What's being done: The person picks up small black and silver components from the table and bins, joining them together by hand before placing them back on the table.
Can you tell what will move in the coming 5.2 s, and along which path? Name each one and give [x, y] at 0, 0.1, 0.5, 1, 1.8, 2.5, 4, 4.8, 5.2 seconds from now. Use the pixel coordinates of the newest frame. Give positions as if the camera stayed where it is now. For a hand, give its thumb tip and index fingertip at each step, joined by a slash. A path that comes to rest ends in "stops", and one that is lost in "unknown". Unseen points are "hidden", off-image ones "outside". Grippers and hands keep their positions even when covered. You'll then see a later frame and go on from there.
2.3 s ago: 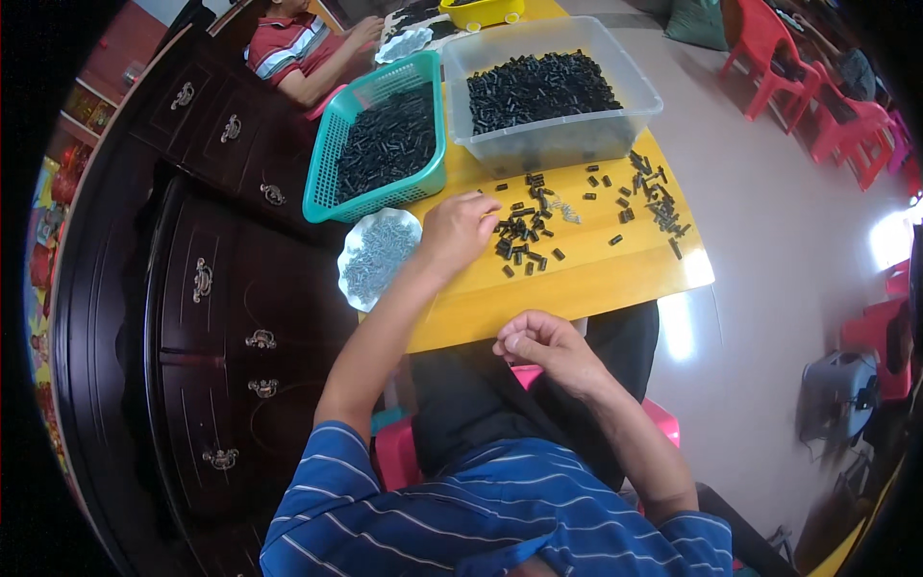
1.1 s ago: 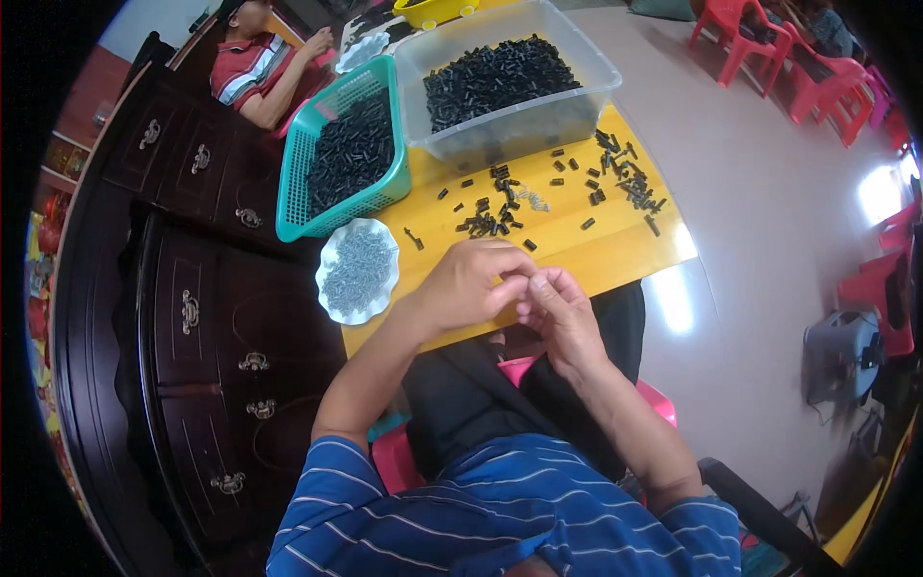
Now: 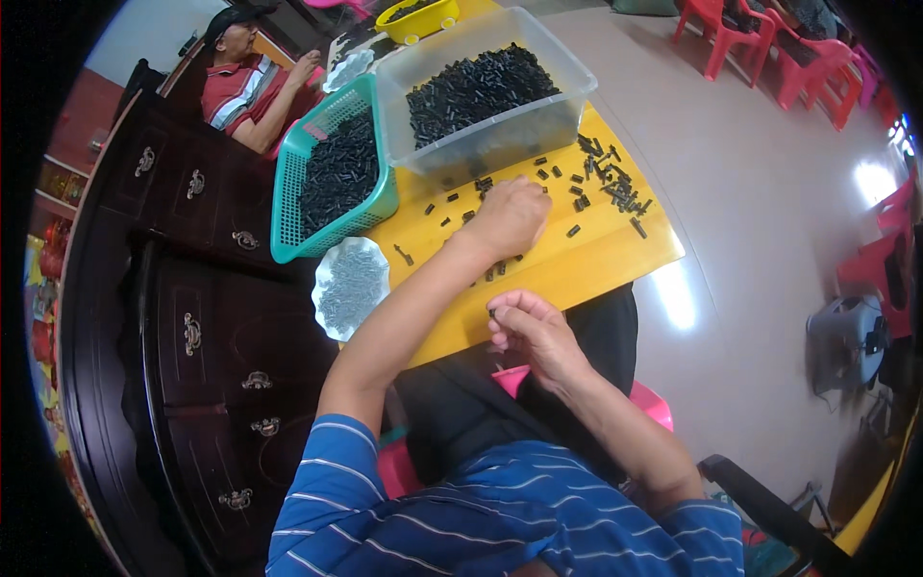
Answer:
black plastic sleeve: [492, 312] [496, 312] [496, 311] hidden hidden hidden hidden [512, 303] hidden
left hand: [541, 215]/[536, 212] [545, 216]/[539, 213] [486, 292]/[479, 285] [478, 324]/[471, 318] [481, 333]/[480, 321] [479, 322]/[477, 314] [491, 309]/[488, 307] [498, 219]/[498, 215] [493, 300]/[501, 288]
right hand: [501, 305]/[493, 302] [504, 304]/[495, 303] [504, 301]/[494, 306] [492, 318]/[489, 326] [495, 316]/[492, 331] [495, 315]/[490, 325] [503, 305]/[502, 315] [519, 288]/[513, 296] [510, 298]/[501, 305]

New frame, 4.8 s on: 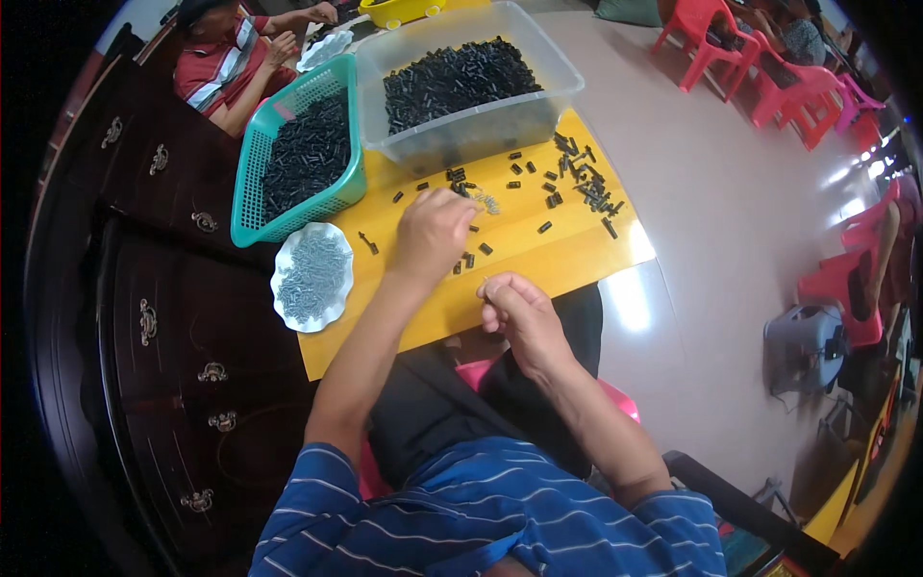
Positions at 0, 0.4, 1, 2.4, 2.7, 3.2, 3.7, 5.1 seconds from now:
black plastic sleeve: [483, 296] hidden hidden hidden hidden [476, 305] [475, 302] [437, 310]
left hand: [471, 210]/[471, 206] [464, 292]/[472, 280] [434, 284]/[435, 284] [446, 299]/[447, 292] [441, 301]/[441, 294] [409, 274]/[407, 261] [420, 206]/[422, 190] [422, 300]/[419, 295]
right hand: [491, 281]/[484, 289] [481, 290]/[471, 298] [459, 283]/[453, 290] [466, 286]/[458, 294] [458, 287]/[451, 292] [487, 301]/[470, 294] [481, 298]/[468, 297] [446, 306]/[436, 304]

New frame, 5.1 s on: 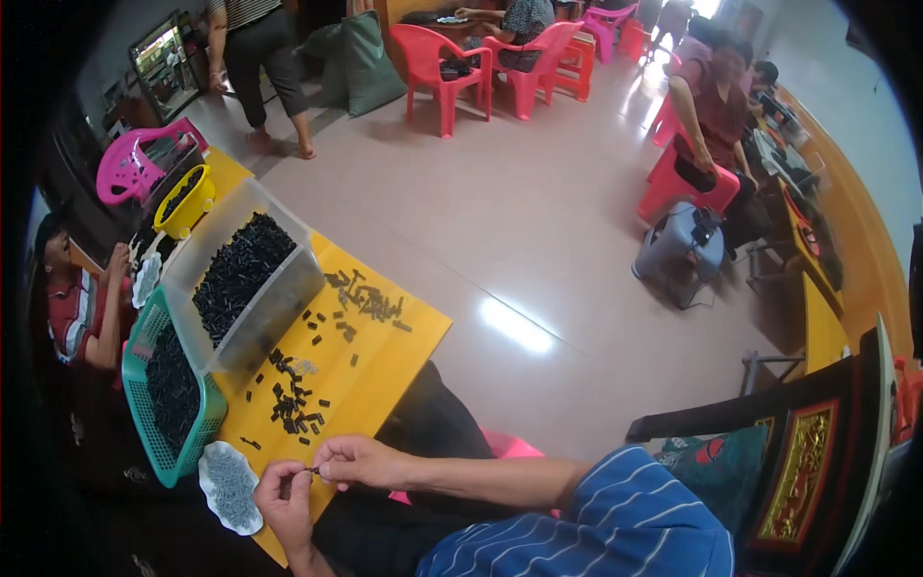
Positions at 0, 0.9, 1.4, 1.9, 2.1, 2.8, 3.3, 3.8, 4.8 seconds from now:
black plastic plunger pin: [309, 470] [317, 459] [323, 452] [323, 456] [323, 458] [320, 455] [318, 453] hidden hidden
left hand: [304, 469]/[299, 467] [316, 466]/[311, 465] [343, 469]/[312, 433] [340, 457]/[323, 442] [338, 459]/[320, 445] [336, 450]/[315, 433] [328, 462]/[303, 443] [327, 461]/[314, 445] [217, 449]/[218, 446]
right hand: [320, 465]/[315, 467] [332, 463]/[329, 468] [334, 453]/[331, 457] [336, 438]/[324, 448] [339, 440]/[326, 449] [422, 330]/[406, 301] [339, 446]/[333, 447] [319, 459]/[329, 475] [359, 512]/[357, 500]

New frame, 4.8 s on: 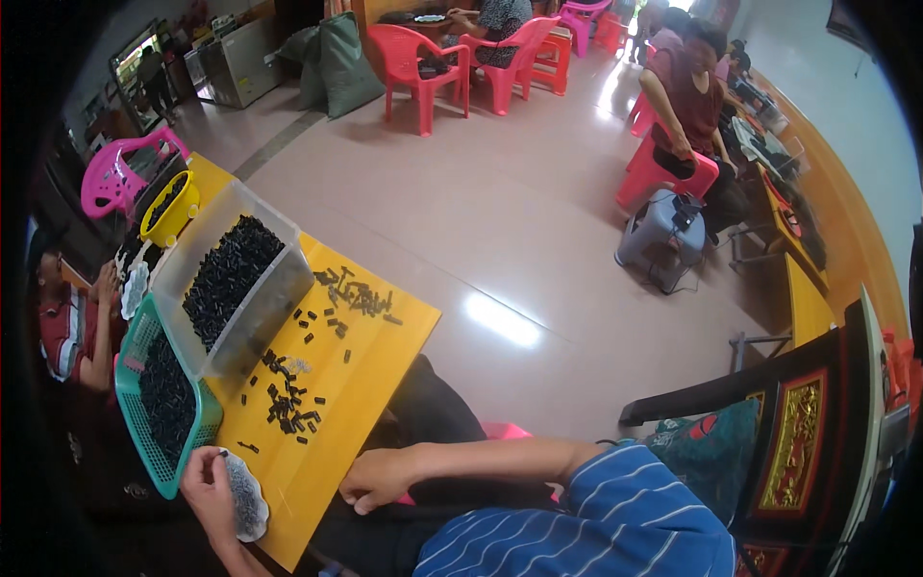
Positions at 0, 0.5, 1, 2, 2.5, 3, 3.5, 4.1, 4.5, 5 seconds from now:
black plastic sleeve: [319, 401] [319, 401] [319, 401] [319, 401] [319, 401] [329, 387] [333, 380] hidden hidden hidden
left hand: [215, 456]/[216, 452] [166, 434]/[161, 426] [271, 428]/[268, 418] [304, 388]/[300, 386] [301, 457]/[298, 459] [318, 451]/[316, 454] [325, 440]/[323, 443] [300, 451]/[295, 447] [295, 382]/[291, 375] [286, 348]/[286, 346]
right hand: [361, 509]/[358, 498] [410, 484]/[393, 470] [395, 461]/[388, 445] [394, 456]/[380, 446] [339, 420]/[342, 413] [338, 384]/[331, 376] [341, 374]/[341, 371] [351, 482]/[354, 481] [358, 491]/[363, 482] [357, 495]/[364, 487]

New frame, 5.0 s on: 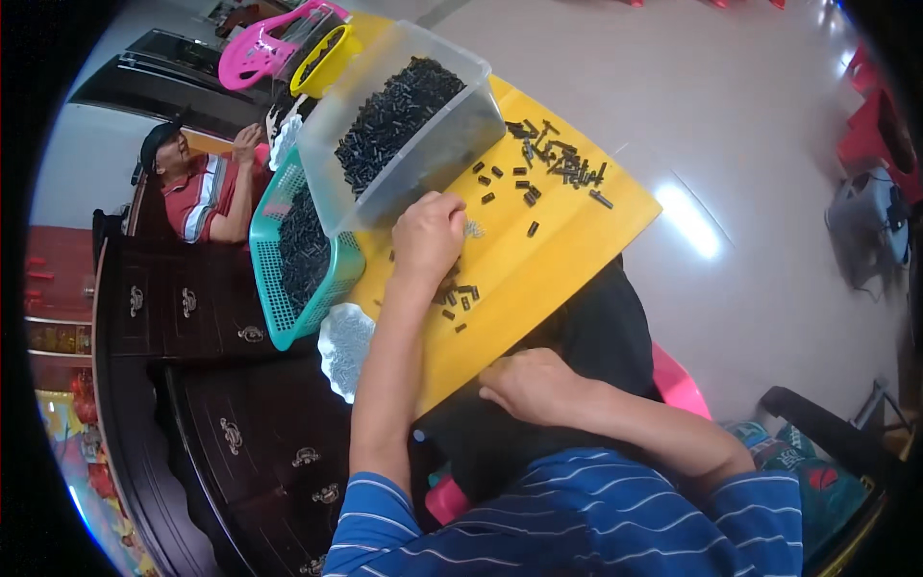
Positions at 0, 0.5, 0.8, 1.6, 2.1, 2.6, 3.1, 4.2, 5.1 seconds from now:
black plastic sleeve: hidden hidden hidden hidden hidden hidden hidden [484, 382] [485, 357]
left hand: [452, 207]/[452, 205] [460, 235]/[456, 234] [463, 229]/[456, 229] [475, 366]/[466, 360] [474, 361]/[471, 350] [481, 366]/[478, 361] [483, 383]/[481, 376] [477, 382]/[479, 383] [484, 378]/[484, 375]
right hand: [486, 392]/[497, 384] [483, 395]/[495, 386] [485, 391]/[497, 384] [489, 351]/[489, 366] [487, 352]/[488, 363] [497, 366]/[504, 364] [499, 378]/[501, 379] [503, 372]/[506, 371] [509, 264]/[508, 257]

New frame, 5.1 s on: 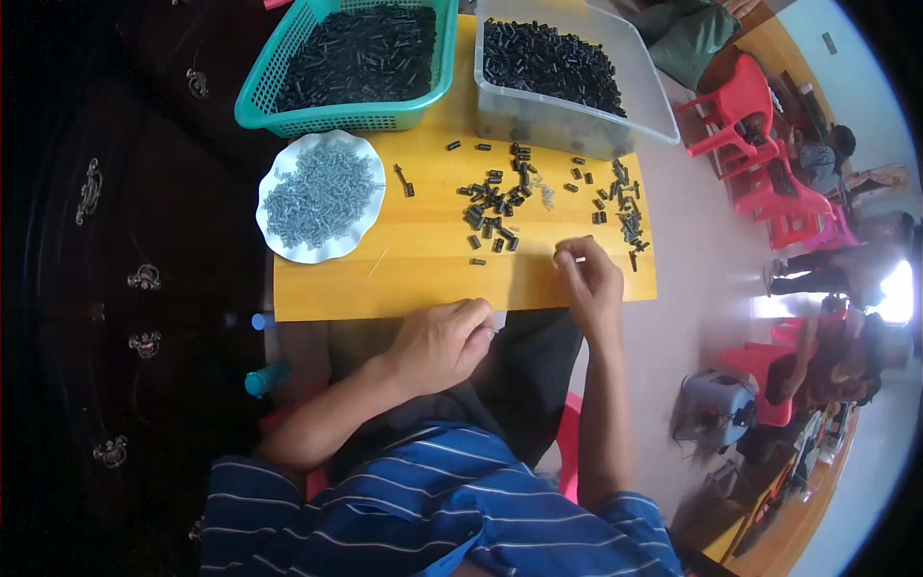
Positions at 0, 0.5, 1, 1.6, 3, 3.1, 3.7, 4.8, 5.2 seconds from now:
black plastic sleeve: [515, 310] [528, 297] [507, 317] [544, 300] [540, 292] [541, 292] [526, 297] [517, 304] [526, 292]
black plastic plunger pin: [477, 261] [477, 261] [477, 261] [477, 261] hidden hidden [520, 297] [517, 297] [526, 281]
small silver spring: [495, 329] [514, 291] [499, 315] [515, 309] hidden hidden hidden hidden hidden
left hand: [487, 325]/[486, 323] [508, 290]/[505, 287] [496, 312]/[493, 311] [507, 308]/[503, 306] [471, 266]/[474, 247] [471, 265]/[474, 247] [512, 292]/[514, 285] [514, 286]/[522, 269] [522, 305]/[536, 265]
right hand: [557, 249]/[558, 243] [539, 297]/[530, 289] [517, 317]/[514, 309] [539, 304]/[525, 298] [559, 288]/[545, 287] [560, 288]/[546, 288] [543, 291]/[531, 296] [536, 299]/[515, 299] [543, 288]/[524, 286]

